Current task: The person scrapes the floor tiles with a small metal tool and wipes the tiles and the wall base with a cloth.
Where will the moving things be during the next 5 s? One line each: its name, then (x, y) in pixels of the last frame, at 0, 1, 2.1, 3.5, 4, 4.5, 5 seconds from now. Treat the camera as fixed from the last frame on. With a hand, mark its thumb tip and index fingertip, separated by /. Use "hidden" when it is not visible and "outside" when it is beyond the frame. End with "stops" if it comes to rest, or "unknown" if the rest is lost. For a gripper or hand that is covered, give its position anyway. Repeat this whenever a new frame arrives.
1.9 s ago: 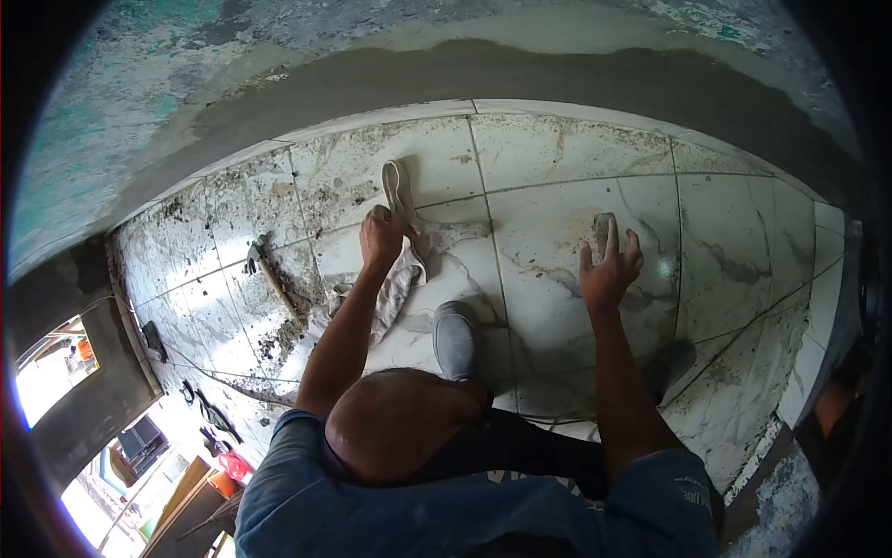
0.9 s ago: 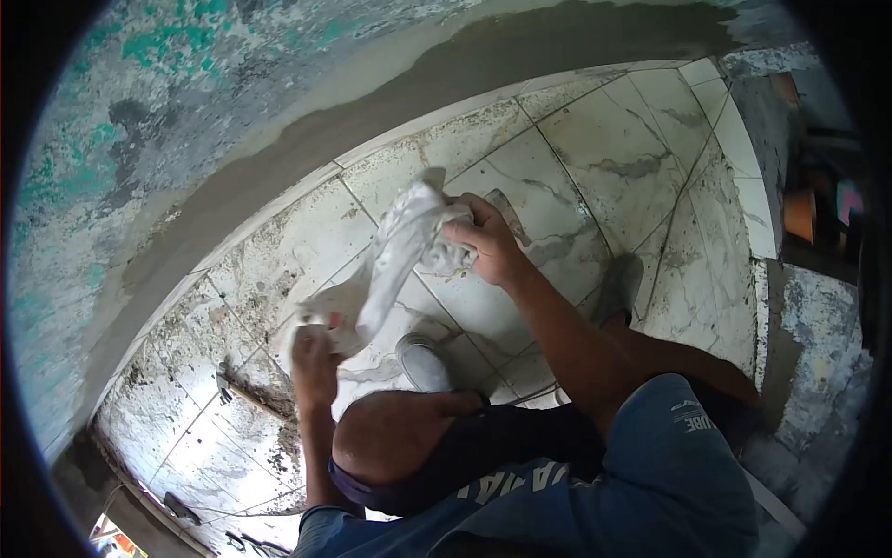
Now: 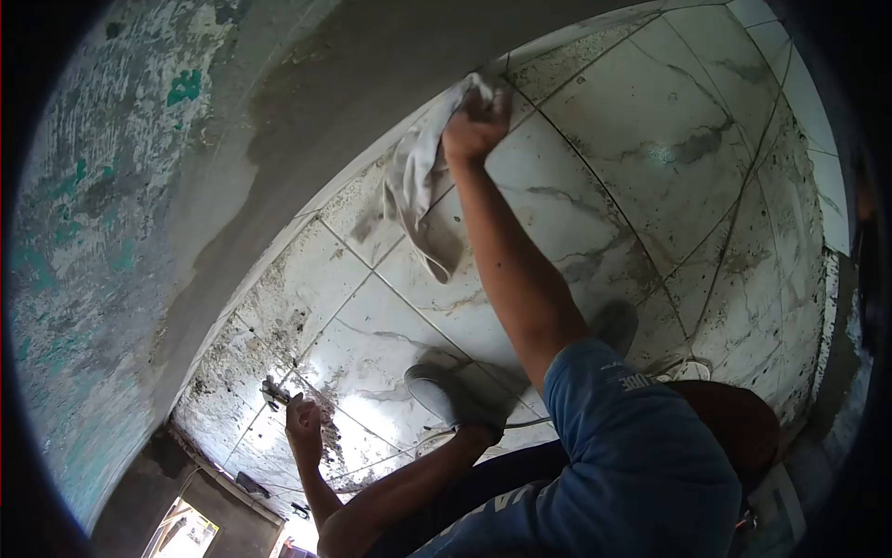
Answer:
dirty white cloth: (421, 167) (475, 134) (512, 105) hidden hidden hidden (574, 129)
left hand: (318, 410)/(304, 394) (309, 391)/(296, 377) unknown
right hand: (471, 89)/(478, 84) (526, 59)/(532, 59) (547, 51)/(554, 56) unknown

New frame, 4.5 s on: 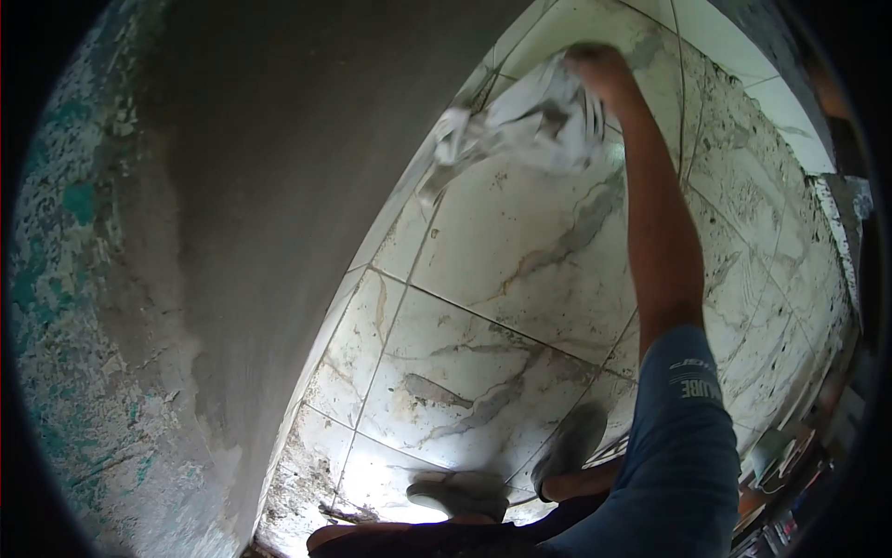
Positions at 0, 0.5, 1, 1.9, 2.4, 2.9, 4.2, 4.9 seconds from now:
dirty white cloth: hidden (429, 308) (521, 211) (631, 95) (479, 226) (341, 443) (324, 460) (292, 474)

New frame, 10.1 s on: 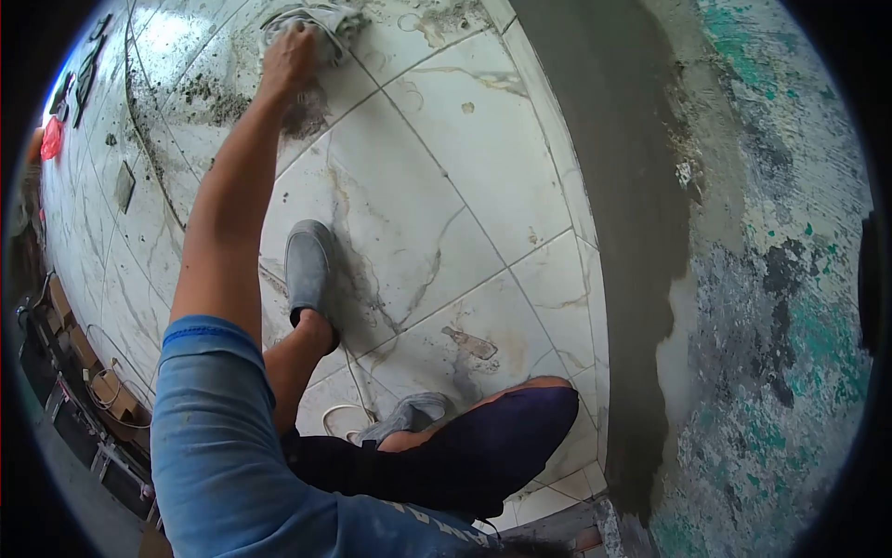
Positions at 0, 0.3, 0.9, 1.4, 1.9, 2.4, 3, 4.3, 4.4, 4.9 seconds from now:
dirty white cloth: hidden hidden (254, 73) (257, 106) stops
small flat metal scraper: (471, 343) (471, 343) (471, 343) (461, 349) (485, 342) (487, 219) (514, 258) (395, 221) (401, 214) (422, 204)

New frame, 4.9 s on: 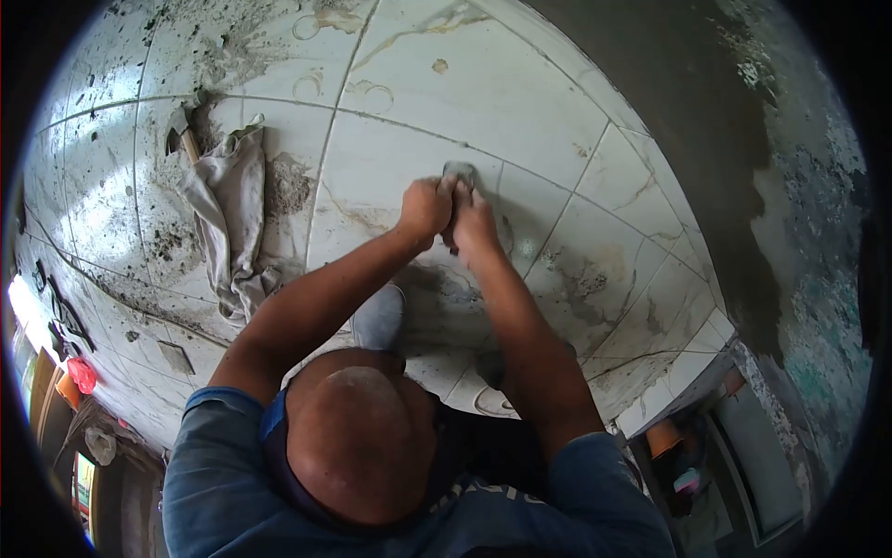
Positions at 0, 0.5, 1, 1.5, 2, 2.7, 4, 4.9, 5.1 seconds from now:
small flat metal scraper: (459, 186) (451, 202) (488, 223) (471, 197) (475, 163) (504, 180) (488, 166) (476, 109) (502, 75)
left hand: (451, 167)/(444, 181) (446, 171)/(446, 199) (468, 209)/(468, 209) (434, 229)/(438, 205) (377, 181)/(370, 158) (374, 178)/(368, 155) (372, 177)/(369, 153) (307, 161)/(285, 136) (306, 161)/(285, 136)
right hand: (465, 177)/(451, 192) (456, 189)/(446, 207) (494, 226)/(494, 211) (463, 215)/(478, 182) (481, 183)/(484, 164) (505, 189)/(504, 170) (498, 181)/(501, 162) (481, 68)/(473, 98) (513, 43)/(500, 69)

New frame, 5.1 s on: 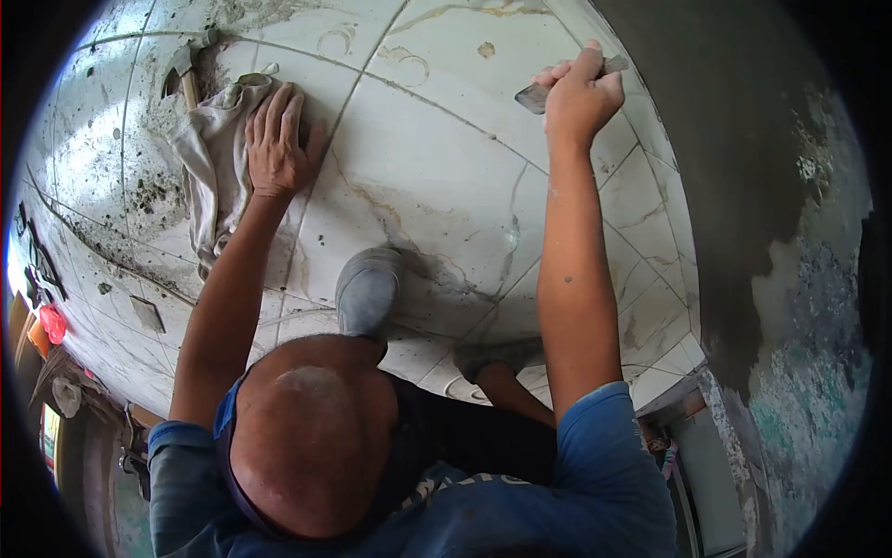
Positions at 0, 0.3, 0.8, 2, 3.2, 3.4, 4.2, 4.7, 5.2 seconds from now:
small flat metal scraper: (569, 84) (555, 79) (556, 78) (527, 117) (546, 120) (549, 117) (527, 123) (524, 126) (550, 121)
right hand: (578, 49)/(556, 72) (549, 43)/(530, 72) (564, 40)/(542, 72) (539, 68)/(526, 93) (542, 82)/(531, 101) (570, 85)/(555, 103) (547, 93)/(532, 113) (538, 96)/(526, 115) (567, 91)/(552, 110)

